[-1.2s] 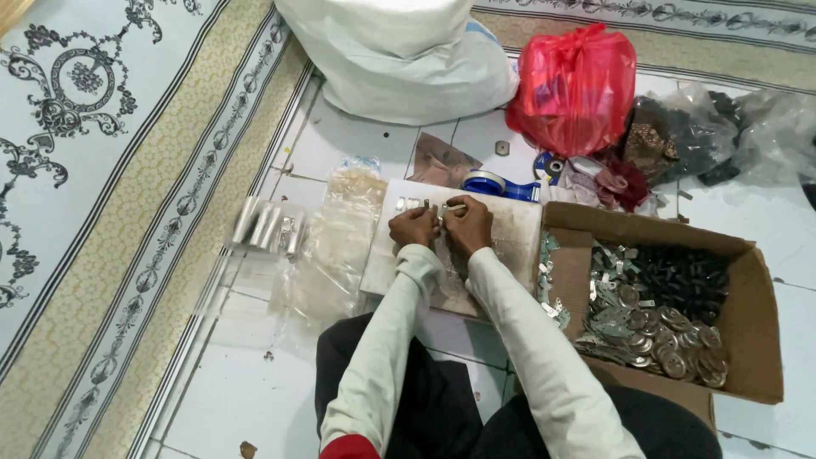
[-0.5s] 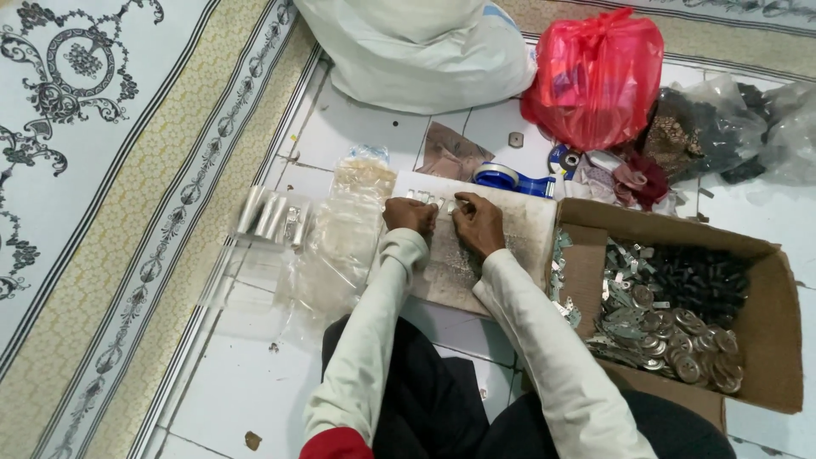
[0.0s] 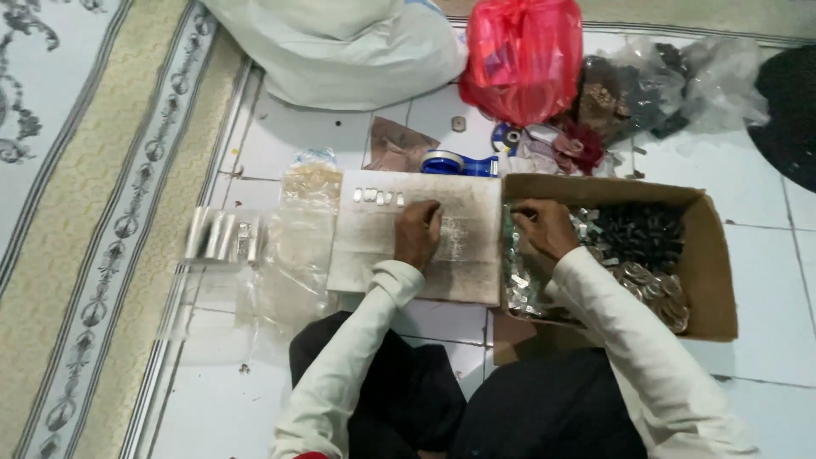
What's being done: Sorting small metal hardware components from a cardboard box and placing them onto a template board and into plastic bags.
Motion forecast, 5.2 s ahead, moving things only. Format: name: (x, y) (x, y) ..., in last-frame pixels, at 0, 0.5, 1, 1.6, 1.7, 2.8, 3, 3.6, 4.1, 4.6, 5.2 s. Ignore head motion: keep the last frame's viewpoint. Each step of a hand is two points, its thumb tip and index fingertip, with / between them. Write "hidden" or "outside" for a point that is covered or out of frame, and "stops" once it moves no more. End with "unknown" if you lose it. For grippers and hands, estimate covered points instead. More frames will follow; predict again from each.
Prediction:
small silver metal clip: hidden hidden hidden hidden hidden (516, 210) (502, 210) (411, 197) (412, 196) (409, 199) (396, 196)
small silver metal clip: hidden hidden hidden (551, 232) (552, 233) (545, 222) (524, 221) (425, 196) (418, 195) stops
left hand: (438, 209)/(438, 204) (519, 243)/(513, 244) (524, 236)/(516, 244) (539, 228)/(536, 224) (539, 232)/(534, 227) (539, 219)/(524, 208) (524, 217)/(513, 208) (410, 202)/(407, 195) (407, 195)/(404, 190) (410, 198)/(406, 193) (510, 236)/(506, 246)
right hand: (516, 215)/(512, 205) (532, 244)/(529, 230) (536, 242)/(531, 237) (547, 238)/(548, 235) (552, 234)/(552, 229) (548, 228)/(547, 215) (522, 218)/(524, 213) (428, 196)/(429, 194) (428, 194)/(426, 191) (443, 191)/(447, 191) (531, 250)/(529, 237)

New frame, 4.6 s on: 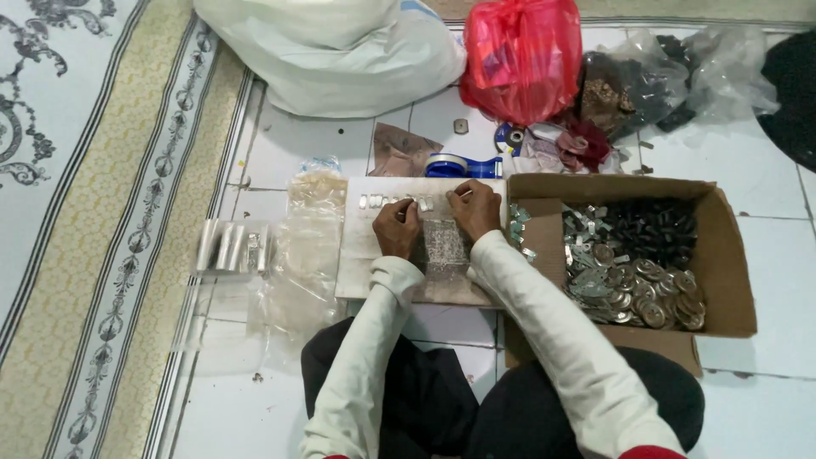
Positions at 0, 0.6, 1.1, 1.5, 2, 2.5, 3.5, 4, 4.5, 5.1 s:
small silver metal clip: hidden hidden hidden (545, 226) (455, 210) (428, 201) stops
small silver metal clip: hidden hidden hidden (561, 222) (480, 216) (436, 201) stops
left hand: (416, 204)/(412, 199) (520, 239)/(517, 248) (529, 239)/(528, 244) (544, 227)/(560, 215) (455, 210)/(453, 207) (427, 205)/(424, 200) (493, 208)/(499, 203) (515, 252)/(511, 257) (517, 233)/(514, 236) (511, 231)/(513, 234)
right hand: (449, 195)/(454, 195) (542, 252)/(540, 238) (549, 248)/(546, 247) (569, 220)/(568, 216) (484, 214)/(481, 206) (440, 199)/(436, 192) (527, 217)/(524, 208) (538, 254)/(532, 246) (525, 255)/(532, 268) (519, 256)/(513, 252)

